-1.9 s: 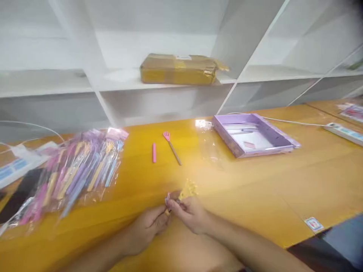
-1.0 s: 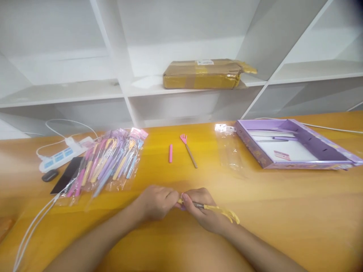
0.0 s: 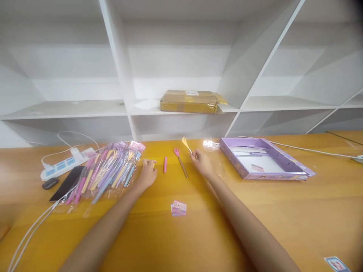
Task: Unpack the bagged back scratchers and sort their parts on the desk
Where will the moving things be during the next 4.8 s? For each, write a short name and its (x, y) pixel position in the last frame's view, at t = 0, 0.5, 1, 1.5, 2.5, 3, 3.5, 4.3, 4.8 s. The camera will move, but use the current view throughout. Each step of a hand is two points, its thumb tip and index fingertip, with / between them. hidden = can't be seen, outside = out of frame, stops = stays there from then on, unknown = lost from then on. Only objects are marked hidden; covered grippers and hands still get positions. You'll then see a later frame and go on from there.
yellow claw back scratcher: (191, 152) (184, 157) (182, 159) (186, 161) stops
yellow handle sleeve: (158, 170) (164, 165) stops
yellow handle sleeve: hidden hidden hidden hidden hidden (144, 240) (141, 243) (143, 251) (141, 247)
clear plastic bag: hidden hidden hidden hidden hidden (155, 226) (154, 228) (157, 235) (153, 233)
left hand: (153, 170)/(156, 164) (161, 171)/(164, 166) (161, 176)/(167, 169) (155, 168)/(160, 162) unknown
right hand: (189, 154)/(196, 158) (186, 162)/(187, 161) (187, 163)/(185, 163) (194, 158)/(192, 158) (188, 187)/(188, 176) (175, 197)/(180, 191) (176, 198)/(177, 192) (180, 195)/(180, 198) (189, 190)/(187, 191)

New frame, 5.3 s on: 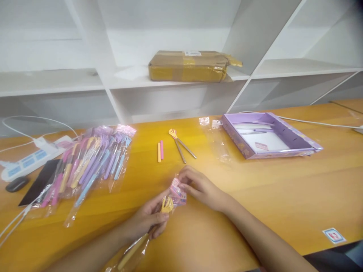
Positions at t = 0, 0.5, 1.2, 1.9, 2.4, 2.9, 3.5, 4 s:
yellow claw back scratcher: (154, 224) (151, 224) (151, 223) (153, 226) (185, 198) (178, 191) (175, 189) (170, 191)
yellow handle sleeve: (131, 253) (130, 252) (130, 250) (134, 254) (170, 212) (169, 205) (168, 208) (163, 206)
clear plastic bag: (147, 234) (146, 231) (147, 231) (149, 233) (194, 190) (189, 171) (185, 153) (198, 129)
left hand: (170, 212)/(172, 188) (168, 211)/(172, 189) (169, 213)/(174, 191) (170, 207)/(171, 206) (173, 220)/(175, 221) (173, 217)/(175, 221) (172, 224)/(173, 223) (171, 223)/(170, 220)
right hand: (181, 184)/(179, 185) (184, 180)/(184, 183) (188, 183)/(189, 183) (172, 214)/(169, 189) (215, 162)/(212, 164) (199, 174)/(197, 175) (181, 158)/(184, 159) (177, 147)/(176, 156)

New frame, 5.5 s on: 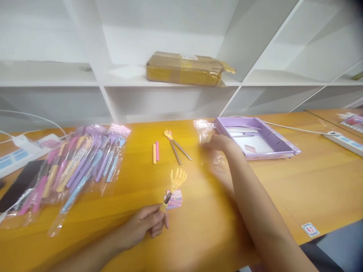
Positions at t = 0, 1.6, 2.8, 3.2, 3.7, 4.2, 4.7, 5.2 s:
yellow claw back scratcher: (168, 197) (169, 197) (182, 193) (206, 223) (239, 263) (223, 134) (179, 147) (175, 144)
yellow handle sleeve: (162, 210) (162, 209) (163, 198) (171, 228) (159, 190) (151, 167) (146, 151) (154, 153)
clear plastic bag: (209, 142) (219, 142) (217, 145) stops
left hand: (163, 212)/(165, 228) (162, 211)/(165, 227) (159, 202)/(151, 210) (165, 234)/(152, 243) unknown
right hand: (204, 145)/(210, 145) (226, 134)/(226, 133) (165, 186)/(178, 203) (181, 216)/(204, 232) outside (208, 132)/(213, 140) (176, 145)/(177, 144) (175, 143)/(176, 144)

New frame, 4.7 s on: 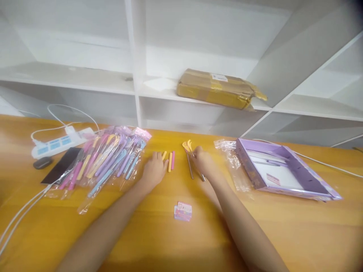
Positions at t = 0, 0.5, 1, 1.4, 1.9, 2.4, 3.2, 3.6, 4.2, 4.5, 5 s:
yellow handle sleeve: (164, 156) (171, 160) stops
blue claw back scratcher: hidden hidden hidden hidden (167, 223) (159, 217) (157, 209) (164, 213) (191, 203) (187, 203) (191, 199)
blue handle sleeve: hidden hidden hidden hidden (148, 245) (137, 238) (140, 234) (146, 239) (171, 218) (167, 218) (176, 209)
clear plastic bag: hidden hidden hidden hidden (159, 235) (153, 226) (151, 218) (158, 226) (202, 193) (209, 184) (226, 171)
pink label card: hidden hidden hidden hidden (180, 190) (184, 187) (192, 198) (185, 212) stops
left hand: (166, 160)/(161, 157) (172, 164)/(170, 160) (143, 154)/(146, 153) (140, 155)/(139, 146) (178, 226)/(184, 209) (173, 211)/(177, 190) (168, 198)/(172, 188) (175, 204)/(170, 195) (176, 220)/(180, 216) (177, 213)/(177, 218) (180, 211)/(177, 218)
right hand: (193, 156)/(193, 155) (191, 154)/(192, 155) (192, 172)/(194, 179) (190, 180)/(192, 189) (186, 185)/(182, 186) (195, 180)/(194, 178) (193, 185)/(196, 195) (183, 197)/(174, 198) (242, 174)/(228, 180) (227, 181)/(213, 180) (240, 160)/(235, 165)

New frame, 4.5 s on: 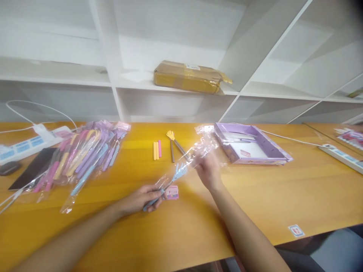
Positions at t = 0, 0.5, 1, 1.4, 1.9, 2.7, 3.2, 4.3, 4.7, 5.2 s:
blue claw back scratcher: (171, 183) (174, 178) (174, 179) (174, 177) (171, 173) (177, 173) (232, 145) (179, 140) (174, 145) (173, 144)
blue handle sleeve: (154, 199) (161, 190) (161, 190) (161, 189) (158, 182) (157, 176) (135, 154) (147, 157) (134, 155) (138, 151)
clear plastic bag: (187, 160) (204, 150) (205, 146) stops
left hand: (162, 192)/(163, 199) (164, 190)/(163, 198) (164, 192)/(166, 198) (164, 192)/(167, 196) (159, 186)/(164, 181) (155, 178)/(147, 183) (134, 159)/(128, 169) (140, 173)/(148, 167) (140, 174)/(149, 170) (139, 171)/(144, 159)
right hand: (201, 153)/(192, 157) (214, 138)/(211, 144) unknown

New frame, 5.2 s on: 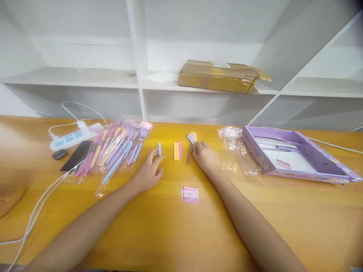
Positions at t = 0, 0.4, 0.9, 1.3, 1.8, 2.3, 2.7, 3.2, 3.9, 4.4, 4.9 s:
blue claw back scratcher: (195, 145) (195, 146) (196, 149) (198, 152) stops
blue handle sleeve: (159, 150) (173, 152) stops
bagged purple back scratcher: hidden hidden hidden (154, 161) (162, 206) (157, 206) (157, 207) (157, 209) (156, 207) (157, 204) (156, 202)
pink label card: hidden hidden hidden (168, 144) (190, 172) (183, 174) (184, 175) (188, 178) (187, 175) (190, 173) (197, 182)
left hand: (159, 168)/(165, 157) (145, 158)/(144, 145) (142, 156)/(141, 143) (146, 169)/(151, 159) (179, 194)/(180, 179) (182, 190)/(182, 175) (182, 192)/(180, 175) (183, 198)/(184, 179) (182, 194)/(183, 176) (181, 191)/(182, 175) (178, 181)/(178, 180)
right hand: (196, 149)/(195, 150) (196, 149)/(196, 154) (202, 149)/(202, 157) (193, 167)/(192, 162) (184, 171)/(182, 167) (187, 174)/(183, 169) (188, 176)/(182, 168) (192, 174)/(187, 168) (195, 172)/(190, 171) (195, 167)/(193, 171) (197, 174)/(199, 179)

